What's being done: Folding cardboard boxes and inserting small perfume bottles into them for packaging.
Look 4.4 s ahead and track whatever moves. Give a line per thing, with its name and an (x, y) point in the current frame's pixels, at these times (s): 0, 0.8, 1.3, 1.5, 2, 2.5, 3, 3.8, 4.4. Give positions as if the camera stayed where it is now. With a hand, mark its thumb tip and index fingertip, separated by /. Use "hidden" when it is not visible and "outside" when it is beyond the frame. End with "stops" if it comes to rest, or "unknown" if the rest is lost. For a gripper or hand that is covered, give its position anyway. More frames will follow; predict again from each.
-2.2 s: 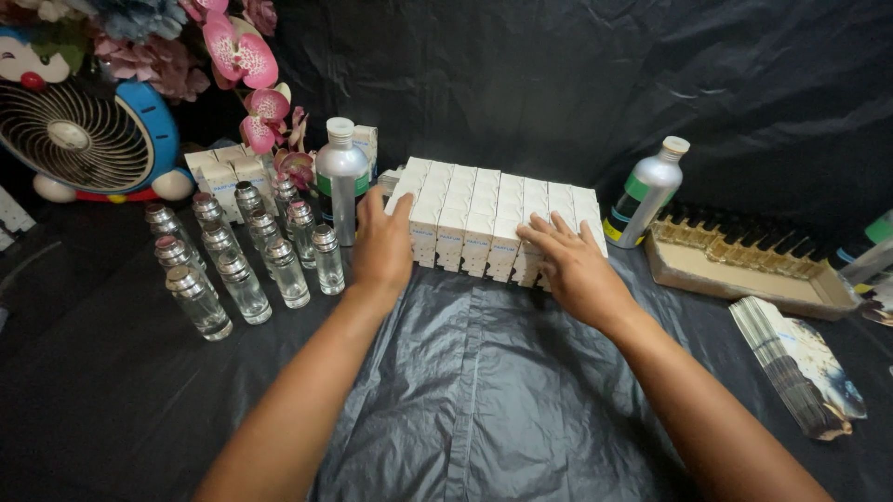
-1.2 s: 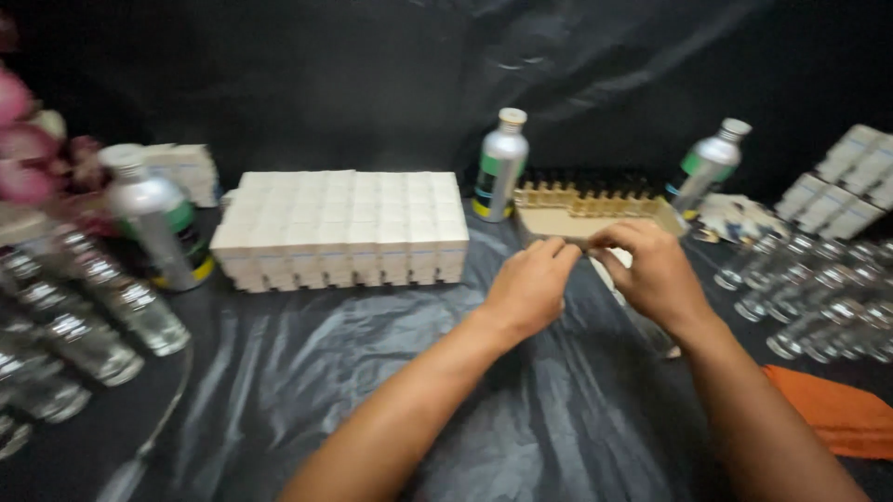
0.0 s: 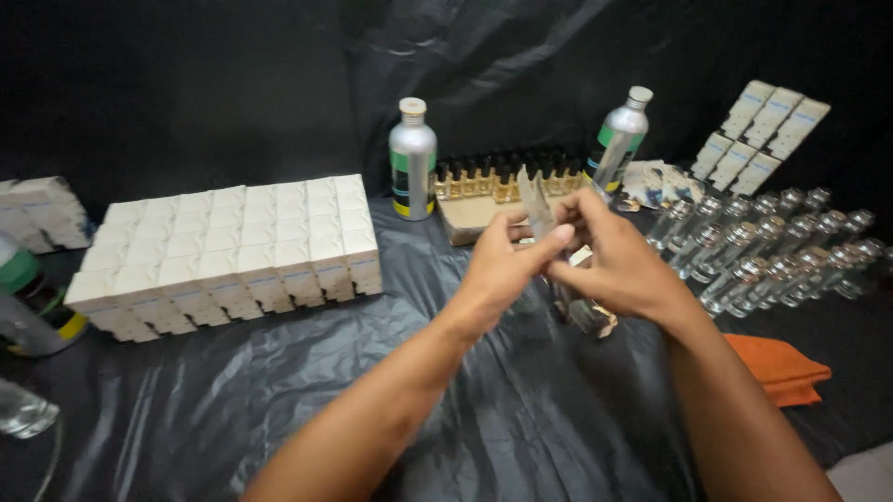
patterned cardboard perfume box: (541, 223) (354, 253) (378, 242) (380, 236) (362, 242) (363, 245) (362, 231) (371, 252) (399, 271)
left hand: (575, 221)/(526, 210) (402, 267)/(392, 205) (391, 251)/(381, 249) (382, 245)/(384, 236) (374, 232)/(374, 225) (376, 235)/(378, 223) (374, 229)/(372, 232) (398, 271)/(383, 226) (422, 301)/(418, 255)
right hand: (543, 264)/(553, 216) (390, 295)/(381, 207) (399, 257)/(404, 222) (404, 247)/(408, 215) (391, 246)/(406, 228) (405, 247)/(416, 233) (394, 240)/(420, 205) (411, 279)/(405, 192) (416, 195)/(414, 192)

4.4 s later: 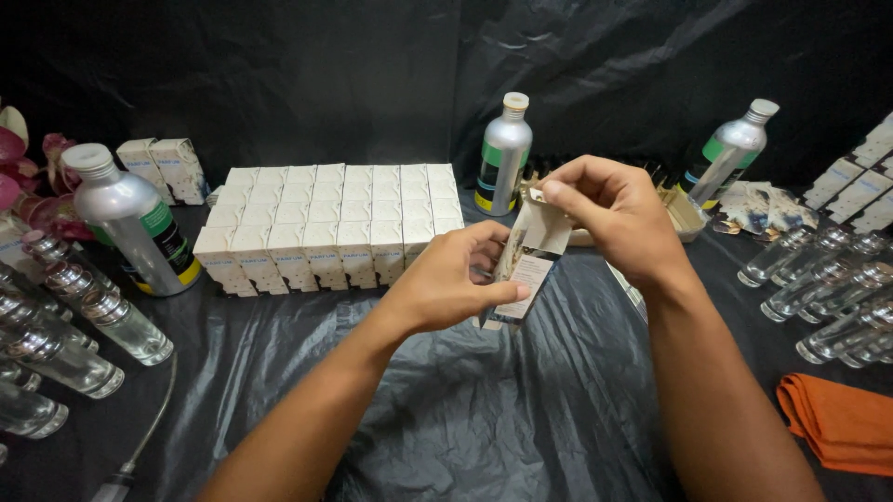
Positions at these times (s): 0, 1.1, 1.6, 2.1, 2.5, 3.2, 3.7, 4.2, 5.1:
patterned cardboard perfume box: (527, 259) (530, 267) (530, 267) (530, 267) (529, 267) (520, 258) (523, 267) (527, 277) (528, 280)
left hand: (527, 293)/(522, 247) (527, 298)/(522, 252) (528, 300)/(523, 253) (527, 301)/(525, 253) (525, 301)/(520, 253) (523, 249)/(491, 168) (521, 295)/(520, 244) (535, 307)/(527, 249) (536, 303)/(528, 254)
right hand: (537, 187)/(533, 184) (535, 207)/(528, 196) (535, 206)/(527, 197) (537, 209)/(527, 196) (546, 219)/(533, 194) (538, 273)/(525, 208) (572, 176)/(543, 181) (536, 210)/(531, 203) (535, 215)/(530, 205)

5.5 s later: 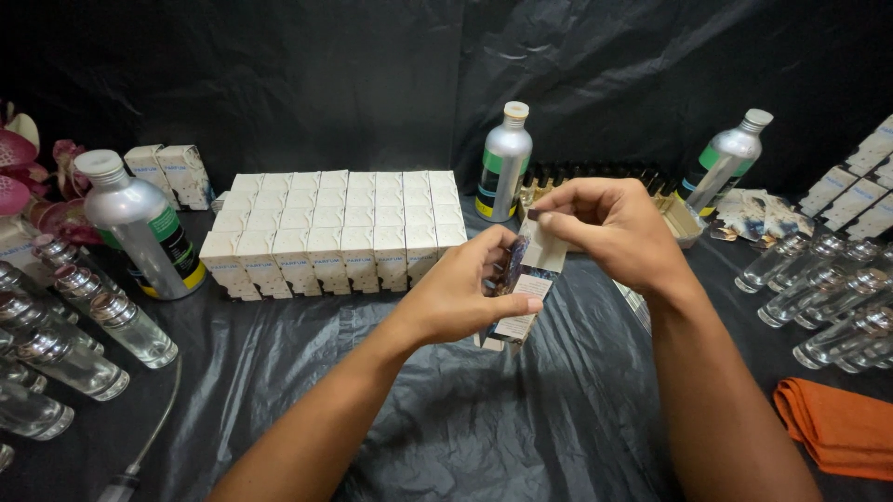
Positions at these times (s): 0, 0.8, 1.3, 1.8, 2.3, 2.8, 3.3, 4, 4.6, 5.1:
patterned cardboard perfume box: (526, 283) (525, 283) (526, 262) (514, 258) (513, 268) (512, 266) (507, 269) (553, 263) stops
left hand: (534, 305)/(527, 257) (534, 307)/(525, 260) (536, 294)/(516, 216) (531, 266)/(517, 198) (532, 271)/(519, 218) (528, 270)/(500, 206) (530, 261)/(516, 221) (543, 312)/(541, 245) (565, 282)/(551, 251) (560, 283)/(545, 253)
right hand: (540, 222)/(530, 209) (543, 224)/(531, 212) (551, 206)/(554, 178) (542, 221)/(527, 217) (544, 201)/(537, 192) (539, 213)/(534, 208) (537, 236)/(530, 228) (552, 271)/(554, 180) (598, 194)/(592, 184) (587, 201)/(583, 194)

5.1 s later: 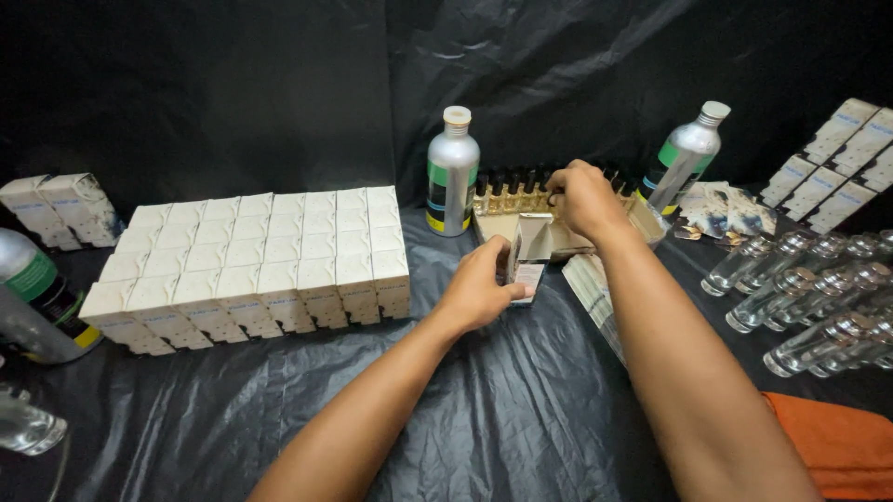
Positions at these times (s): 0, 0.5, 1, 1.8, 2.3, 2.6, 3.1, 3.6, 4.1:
patterned cardboard perfume box: (526, 265) (504, 288) (442, 325) (395, 350) (390, 353) (396, 349) (394, 357) (385, 360) (384, 355)
small amber perfume bottle with black cap: (558, 201) (547, 168) (447, 295) hidden hidden hidden hidden hidden hidden
left hand: (530, 292)/(513, 259) (510, 318)/(491, 279) (451, 356)/(430, 321) (410, 373)/(389, 331) (408, 373)/(376, 297) (405, 362)/(372, 302) (405, 363)/(400, 325) (402, 358)/(384, 329) (388, 351)/(385, 331)
right hand: (556, 198)/(550, 190) (574, 150)/(571, 135) (461, 277)/(455, 264) (399, 334)/(403, 319) (396, 321)/(394, 309) (417, 321)/(425, 296) (428, 313)/(419, 312) (398, 331)/(402, 327) (406, 351)/(392, 341)

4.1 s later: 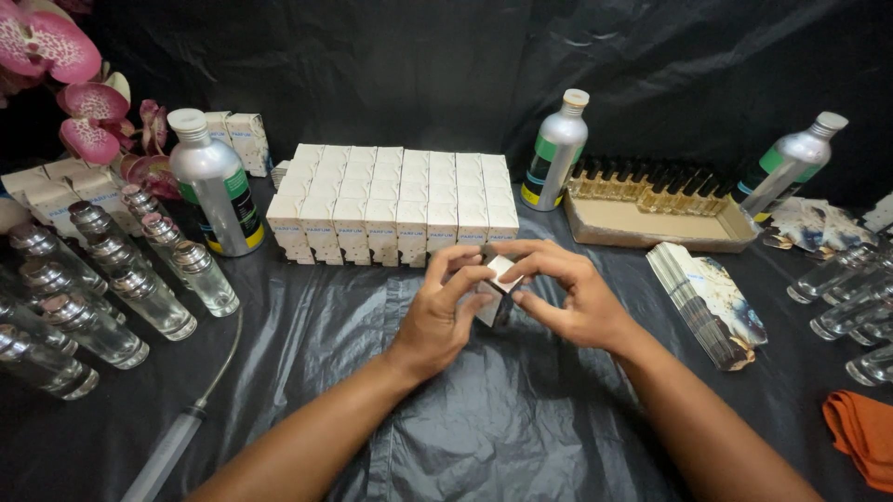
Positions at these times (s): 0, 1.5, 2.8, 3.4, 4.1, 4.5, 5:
patterned cardboard perfume box: (495, 290) (507, 126) (498, 134) stops
patterned cardboard perfume box: (727, 298) (727, 298) (727, 298) (727, 298) (714, 300) (720, 294) (730, 253)
left hand: (491, 293)/(491, 275) (489, 161)/(486, 117) (488, 164)/(485, 127) (464, 124)/(466, 88) (690, 293)/(695, 286) (699, 315)/(696, 313) (742, 254)/(681, 242)
right hand: (512, 291)/(501, 281) (516, 127)/(519, 95) (486, 165)/(489, 145) (533, 153)/(533, 124) (707, 284)/(721, 278) (707, 315)/(730, 302) (727, 266)/(745, 257)

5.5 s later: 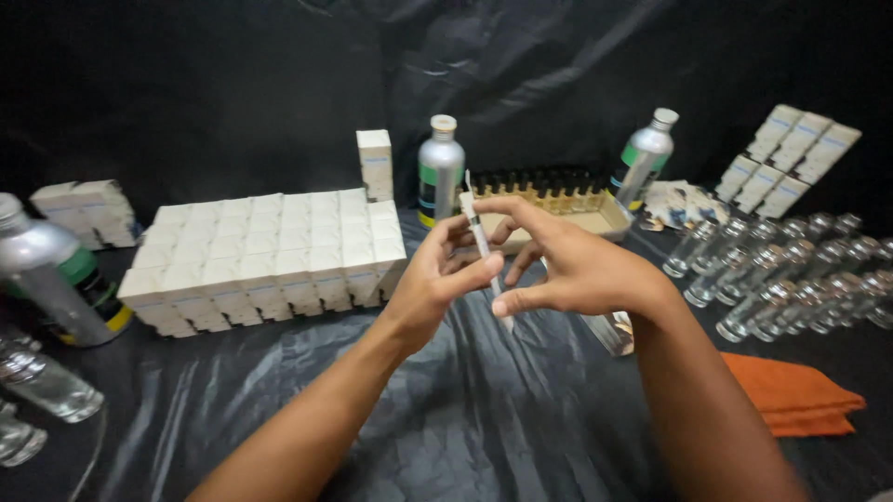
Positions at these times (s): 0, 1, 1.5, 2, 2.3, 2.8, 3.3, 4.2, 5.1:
patterned cardboard perfume box: (486, 254) (423, 245) (401, 249) (402, 234) (392, 262) (394, 239) (400, 252) (425, 278) (434, 289)
left hand: (504, 258)/(482, 216) (422, 251)/(413, 265) (421, 246)/(419, 230) (405, 234)/(406, 233) (417, 257)/(410, 243) (402, 243)/(393, 255) (424, 280)/(411, 227) (437, 323)/(433, 270) (446, 318)/(445, 273)
right hand: (487, 309)/(465, 203) (434, 271)/(435, 243) (436, 251)/(443, 236) (429, 246)/(439, 232) (430, 261)/(437, 247) (423, 267)/(439, 211) (442, 283)/(436, 228) (453, 210)/(449, 214) (453, 232)/(445, 222)

